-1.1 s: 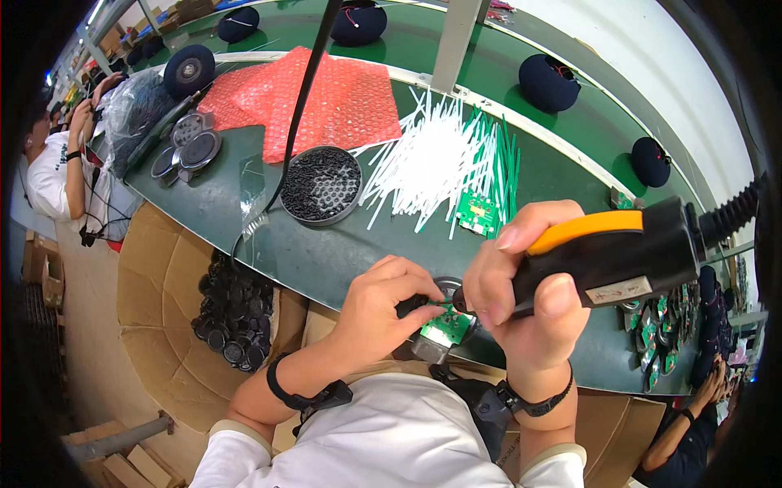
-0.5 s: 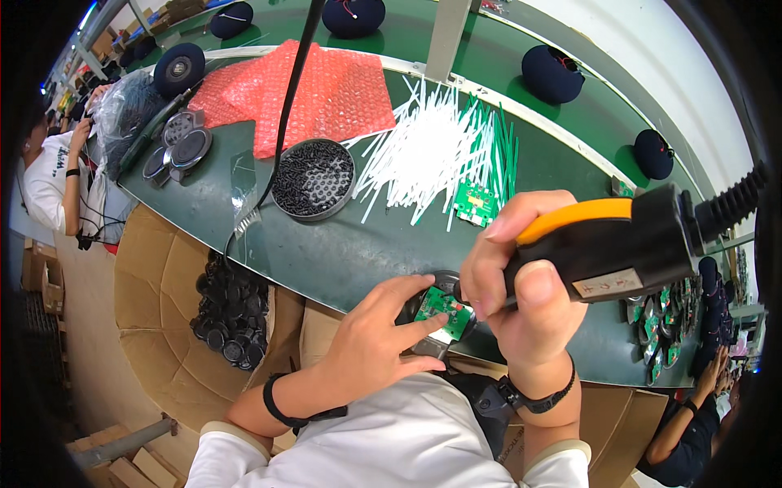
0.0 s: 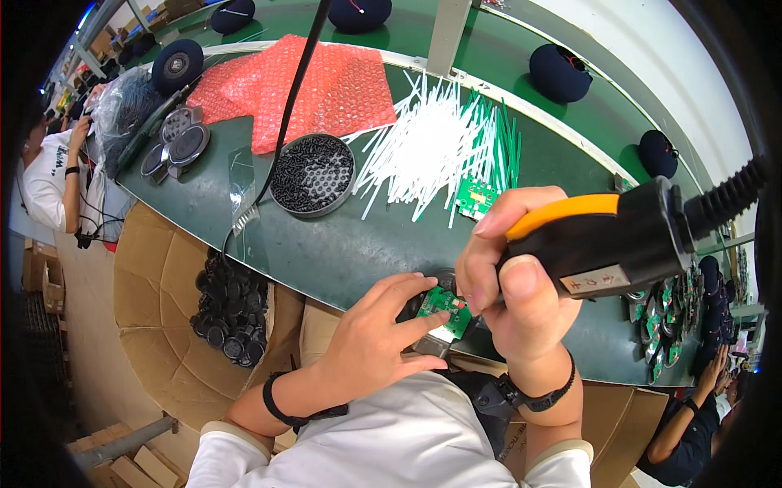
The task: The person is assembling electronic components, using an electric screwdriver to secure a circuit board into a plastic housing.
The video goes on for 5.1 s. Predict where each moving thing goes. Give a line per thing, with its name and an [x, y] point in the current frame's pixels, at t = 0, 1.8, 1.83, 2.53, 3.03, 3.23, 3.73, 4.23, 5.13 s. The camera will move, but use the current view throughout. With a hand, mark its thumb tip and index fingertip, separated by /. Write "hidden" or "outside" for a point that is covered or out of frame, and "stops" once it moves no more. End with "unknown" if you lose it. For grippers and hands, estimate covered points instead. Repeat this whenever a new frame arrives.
black and orange electric screwdriver: [589, 244] [561, 247] [561, 242] [621, 168] [592, 212] [566, 220] [567, 235] [617, 225] [499, 156]
round black plastic housing: [440, 314] [438, 329] [439, 327] [450, 307] [444, 310] [439, 322] [436, 326] [452, 304] [455, 317]
left hand: [441, 364]/[445, 311] [436, 360]/[444, 309] [437, 361]/[445, 309] [435, 369]/[442, 314] [436, 362]/[441, 307] [437, 361]/[439, 307] [439, 361]/[442, 307] [443, 337]/[440, 293] [319, 172]/[321, 153]
right hand: [518, 269]/[494, 215] [445, 276]/[468, 257] [455, 265]/[478, 239] [553, 156]/[550, 125] [682, 245]/[474, 176] [665, 257]/[445, 186] [670, 277]/[458, 245] [690, 267]/[488, 204] [541, 176]/[517, 113]

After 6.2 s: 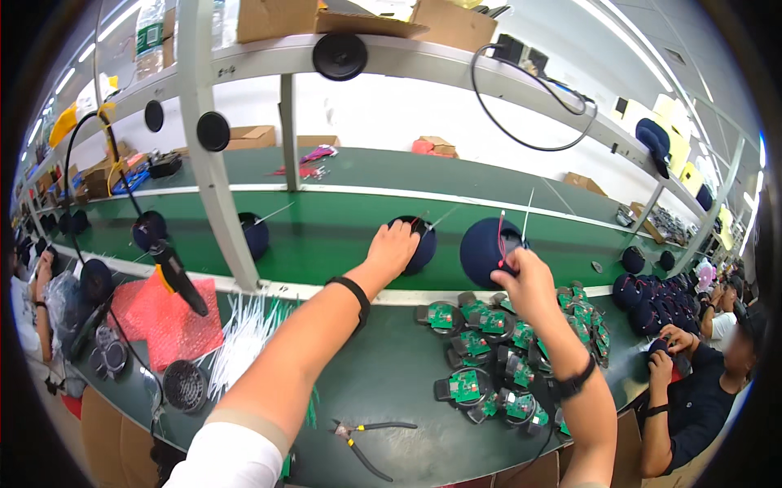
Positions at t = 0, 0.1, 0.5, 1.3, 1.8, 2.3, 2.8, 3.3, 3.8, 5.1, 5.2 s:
yellow and black cutting pliers: [364, 440] [364, 440] [364, 440] [364, 440] [449, 473] [416, 471] [413, 461] [435, 430] [428, 433] [419, 435] [419, 435]
navy round speaker shell: [492, 253] [470, 295] [362, 380] [332, 304] [332, 304] [332, 304] [332, 304] [332, 304] [330, 303] [362, 407] [362, 407]
navy round speaker shell: [411, 243] [407, 237] [345, 295] [331, 385] [364, 437] [363, 443] [365, 441] [361, 431] [413, 329] [460, 270] [460, 270]
white zip tie tail: [444, 217] [432, 207] [355, 261] [368, 345] [430, 422] [454, 447] [458, 452] [343, 345] [322, 360] stops
white zip tie tail: [528, 216] [507, 244] [407, 311] [358, 265] [358, 265] [358, 265] [358, 265] [358, 265] [353, 262] [450, 408] [450, 408]
left hand: [406, 258]/[411, 237] [393, 267]/[401, 236] [342, 313]/[339, 292] [333, 417]/[342, 350] [365, 467]/[400, 426] [379, 469]/[404, 439] [383, 465]/[404, 441] [320, 366]/[314, 363] [328, 336]/[321, 310] [390, 435]/[405, 408] [391, 435]/[406, 409]
right hand: [496, 279]/[513, 267] [473, 320]/[492, 305] [351, 406]/[370, 394] [380, 452]/[399, 417] [443, 474]/[463, 460] [415, 472]/[421, 443] [411, 463]/[414, 439] [425, 437]/[449, 416] [409, 372]/[441, 345] [417, 446]/[429, 429] [416, 445]/[428, 429]

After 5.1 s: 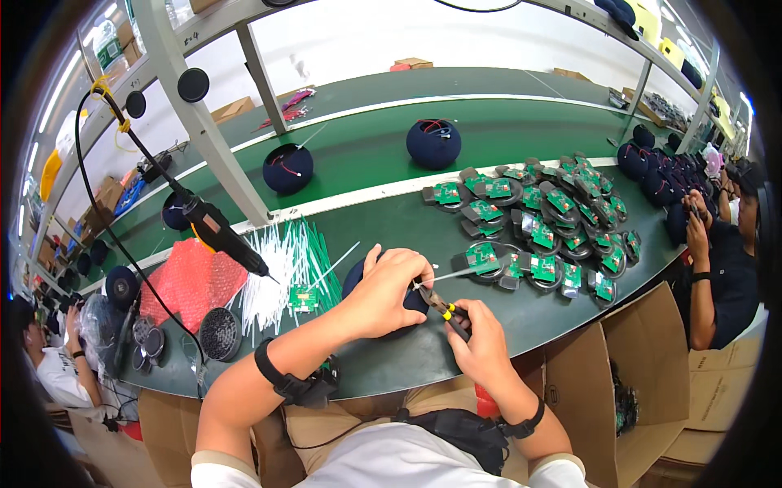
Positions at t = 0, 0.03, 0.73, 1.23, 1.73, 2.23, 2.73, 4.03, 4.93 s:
yellow and black cutting pliers: [447, 314] [447, 313] [460, 305] [457, 306] [453, 306] [453, 306] [474, 312] [497, 299] [497, 299]
navy round speaker shell: [381, 293] [382, 292] [391, 300] [376, 283] [382, 145] stops
navy round speaker shell: [288, 168] [288, 168] [288, 168] [288, 168] [305, 159] [352, 198] [403, 292] [400, 290] [374, 148]
white zip tie tail: [467, 271] [467, 270] [409, 217] hidden hidden hidden hidden hidden hidden
white zip tie tail: [313, 135] [313, 135] [313, 135] [313, 135] [329, 130] [390, 150] [444, 263] [316, 250] hidden
left hand: [419, 319]/[424, 284] [419, 320]/[425, 284] [392, 247]/[383, 253] [323, 249]/[310, 237] [307, 168]/[304, 159] [343, 239]/[343, 207] [420, 302]/[418, 268] [331, 283]/[325, 262] [213, 290]/[213, 285]
right hand: [450, 329]/[457, 307] [449, 328]/[456, 307] [456, 321]/[468, 302] [402, 325]/[417, 281] [395, 163]/[401, 137] [460, 341]/[480, 300] [463, 330]/[481, 307] [417, 337]/[418, 288] [374, 202]/[373, 174]

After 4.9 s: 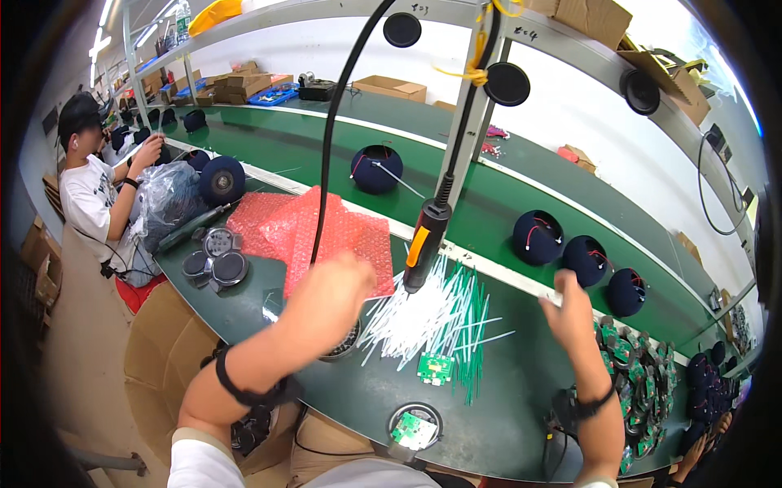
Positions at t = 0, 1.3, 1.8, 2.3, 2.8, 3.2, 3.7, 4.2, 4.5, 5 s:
yellow and black cutting pliers: [553, 433] [587, 437] [552, 446] [514, 444] [511, 439] [518, 446] [530, 447] [516, 438] [518, 437] [537, 432]
navy round speaker shell: [376, 168] [339, 298] [502, 402] [512, 405] stops
white zip tie tail: [401, 182] [325, 235] [558, 443] [565, 443] [569, 451] [571, 445] [576, 446] [579, 435] [576, 446] [566, 350]
left hand: [368, 288]/[368, 282] [353, 316]/[307, 273] [501, 439]/[530, 400] [509, 437]/[534, 426] [509, 434]/[530, 425] [515, 434]/[532, 424] [523, 424]/[527, 419] [518, 421]/[536, 412] [522, 425]/[533, 417] [524, 359]/[516, 358]
right hand: [543, 301]/[559, 277] [577, 441]/[587, 433] [546, 456]/[562, 444] [514, 460]/[528, 442] [510, 452]/[527, 434] [517, 457]/[530, 442] [521, 448]/[533, 439] [509, 443]/[524, 434] [510, 439]/[524, 432] [530, 436]/[547, 430]

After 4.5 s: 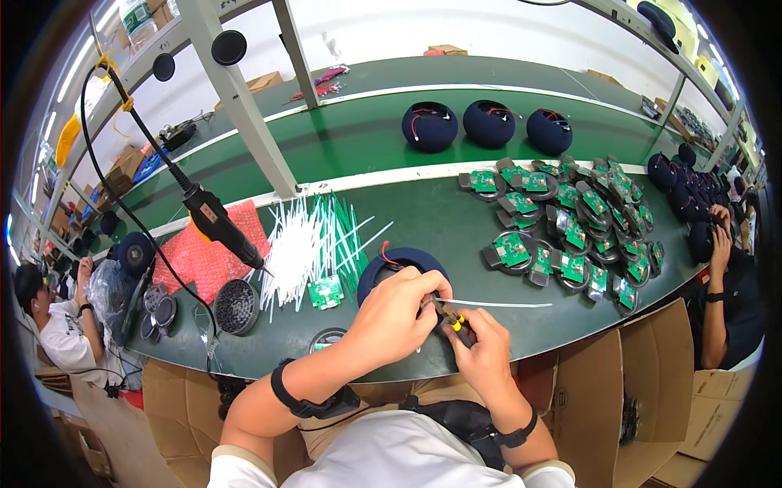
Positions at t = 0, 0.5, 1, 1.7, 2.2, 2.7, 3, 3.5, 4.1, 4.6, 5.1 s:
green circuit board: [328, 356] [328, 356] [328, 356] [324, 357] [330, 357] [355, 296] [346, 305] [339, 318] [343, 331] [353, 318] [344, 320]
round black plastic housing: [329, 338] [329, 338] [329, 338] [316, 351] [315, 349] [317, 350] [316, 348] [315, 345] [323, 353] [298, 351] [263, 341]
yellow and black cutting pliers: [456, 323] [483, 308] [503, 295] stops
navy round speaker shell: [429, 126] [429, 126] [429, 126] [381, 131] hidden hidden hidden hidden hidden hidden hidden
navy round speaker shell: [403, 288] [407, 292] [401, 291] [371, 134] [350, 152] stops
white zip tie tail: [495, 304] [414, 209] hidden hidden hidden hidden hidden hidden hidden hidden hidden
left hand: [431, 307]/[438, 294] [388, 242]/[383, 246] [325, 314]/[314, 280] [344, 386]/[324, 338] [345, 386]/[326, 342] [338, 394]/[323, 344] [337, 394]/[319, 344] [339, 391]/[322, 348] [345, 386]/[331, 350] [330, 387]/[310, 358] [178, 321]/[162, 310]
right hand: [446, 329]/[455, 314] [479, 316]/[491, 302] [425, 341]/[430, 294] [381, 146]/[394, 121] [353, 362]/[348, 340] [364, 286]/[365, 280] [358, 297]/[358, 290] [357, 318]/[355, 304] [361, 331]/[358, 315] [366, 312]/[364, 297] [356, 311]/[355, 301]

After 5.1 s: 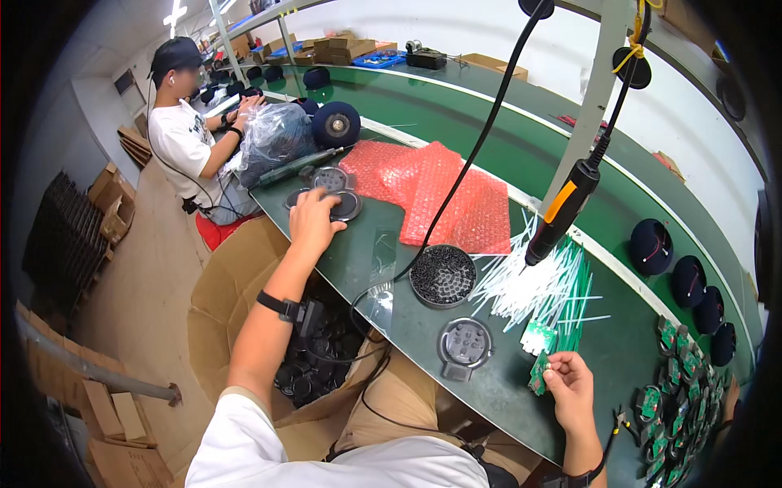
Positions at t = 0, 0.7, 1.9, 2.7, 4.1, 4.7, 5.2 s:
green circuit board: [540, 372] [559, 362] [521, 395] [525, 388] hidden [528, 384] [515, 399]
round black plastic housing: [341, 205] [510, 400] [519, 392] [525, 404] [524, 401] [526, 403] [519, 394]
left hand: [342, 221]/[334, 196] [508, 385]/[508, 377] [499, 430]/[513, 394] [517, 415]/[525, 389] [514, 410]/[528, 387] [516, 408]/[529, 386] [489, 442]/[508, 407]
right hand: [547, 369]/[550, 359] [566, 355]/[567, 344] [524, 398]/[536, 384] [517, 409]/[528, 390] [516, 406]/[529, 394] [522, 403]/[533, 391] [525, 417]/[530, 397]

